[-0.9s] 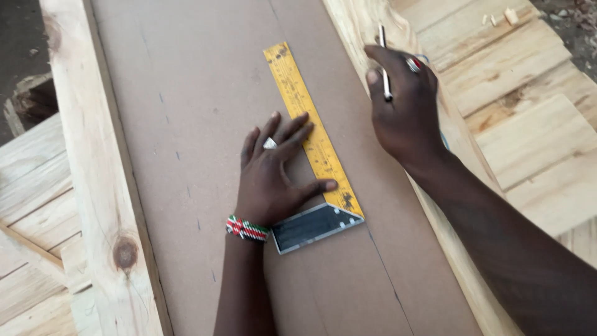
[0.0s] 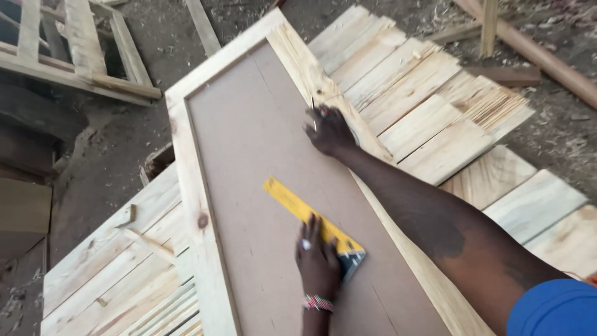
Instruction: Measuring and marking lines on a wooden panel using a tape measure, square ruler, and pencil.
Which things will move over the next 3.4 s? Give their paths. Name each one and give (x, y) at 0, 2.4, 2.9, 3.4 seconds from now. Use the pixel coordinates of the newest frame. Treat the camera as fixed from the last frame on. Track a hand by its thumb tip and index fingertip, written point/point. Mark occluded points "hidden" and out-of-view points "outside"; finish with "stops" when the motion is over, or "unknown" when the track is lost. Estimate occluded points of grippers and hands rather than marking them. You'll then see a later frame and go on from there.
yellow try square with black handle: (319, 224) outside outside outside
black and white pencil: (314, 114) outside outside hidden
right hand: (304, 126)/(306, 113) outside outside outside

